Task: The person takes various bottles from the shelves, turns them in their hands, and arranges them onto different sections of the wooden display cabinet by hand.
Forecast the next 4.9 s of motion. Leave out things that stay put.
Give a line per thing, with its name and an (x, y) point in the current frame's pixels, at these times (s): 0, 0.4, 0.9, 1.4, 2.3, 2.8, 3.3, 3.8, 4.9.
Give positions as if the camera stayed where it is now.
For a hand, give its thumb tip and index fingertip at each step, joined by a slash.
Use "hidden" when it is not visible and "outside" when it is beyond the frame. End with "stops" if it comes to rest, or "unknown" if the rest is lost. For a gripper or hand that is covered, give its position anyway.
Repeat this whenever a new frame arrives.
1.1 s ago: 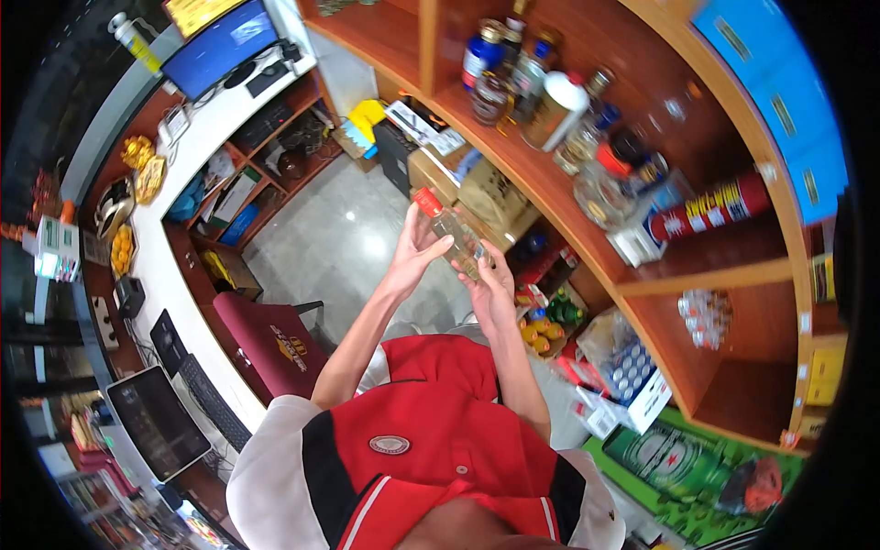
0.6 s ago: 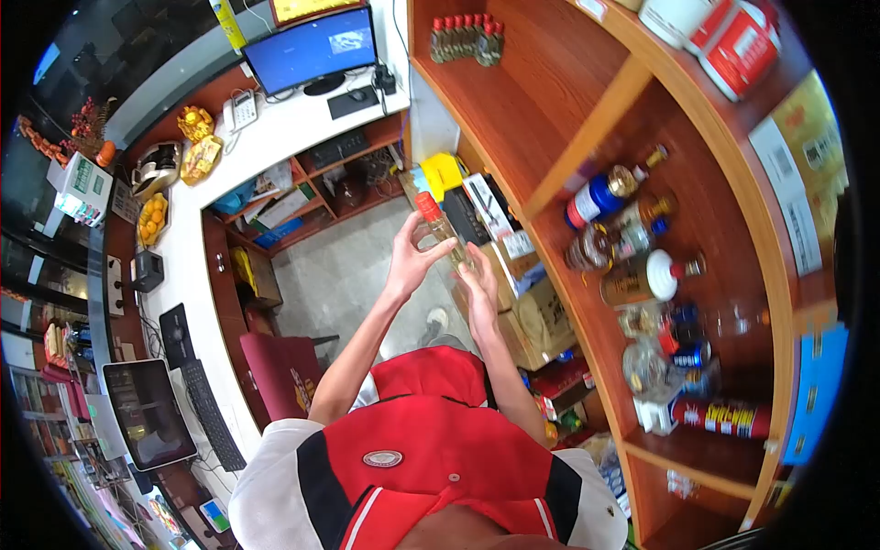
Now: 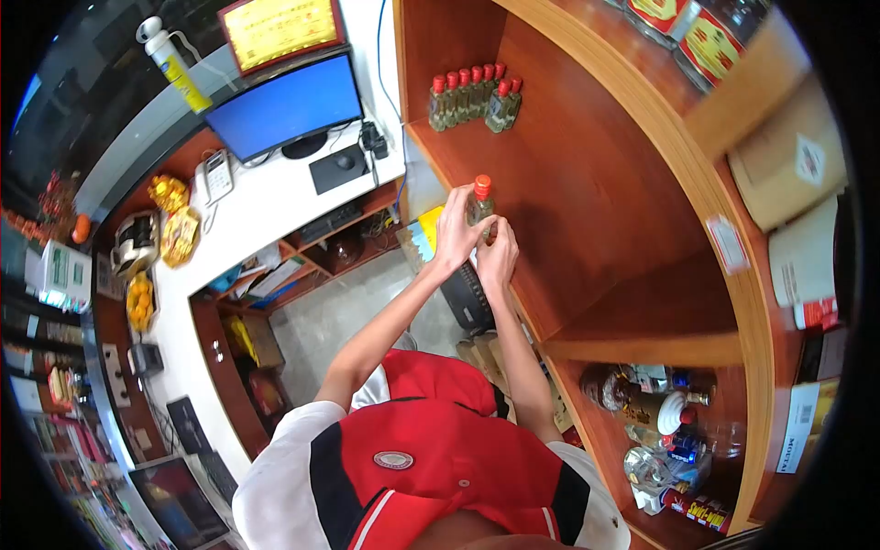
small clear liquor bottle with red cap: (480, 206) (481, 139) (489, 109) (491, 104) (495, 117) stops
small clear liquor bottle with red cap: hidden hidden hidden hidden hidden hidden hidden (692, 509) (662, 530)
left hand: (493, 217)/(476, 185) (486, 147)/(476, 119) (488, 116)/(480, 89) (487, 114)/(480, 85) (531, 441)/(531, 439) (555, 545)/(557, 544) outside (677, 521)/(690, 511) (668, 535)/(675, 528)
right hand: (484, 231)/(493, 219) (478, 160)/(484, 156) (492, 124)/(496, 122) (491, 123)/(499, 121) (542, 446)/(535, 447) (558, 543)/(552, 538) outside (647, 533)/(645, 532) (657, 533)/(658, 521)

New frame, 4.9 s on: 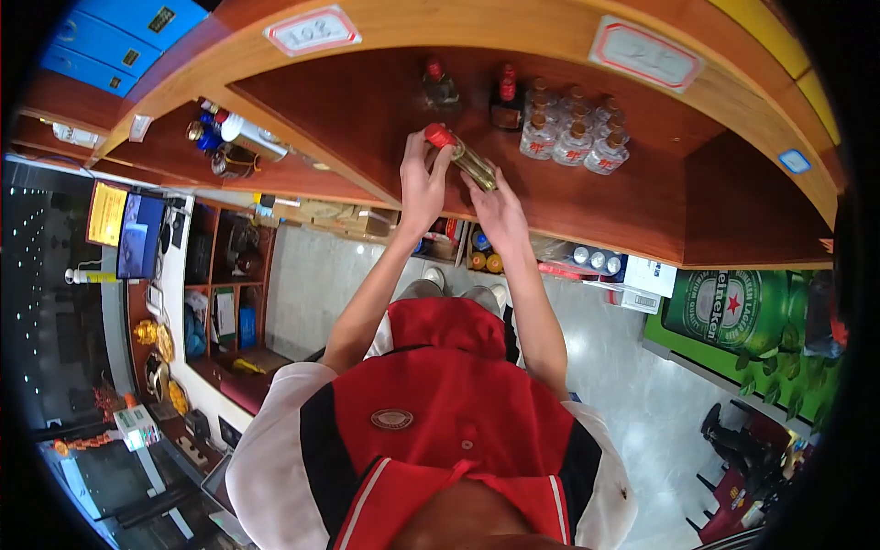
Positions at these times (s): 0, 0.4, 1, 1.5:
small clear liquor bottle with red cap: (463, 157) (409, 250) (229, 289) (174, 245)
left hand: (450, 149)/(441, 130) (382, 248)/(385, 225) (221, 297)/(215, 283) (168, 246)/(162, 244)
right hand: (501, 169)/(483, 158) (441, 266)/(453, 237) (249, 289)/(249, 277) (187, 237)/(190, 231)

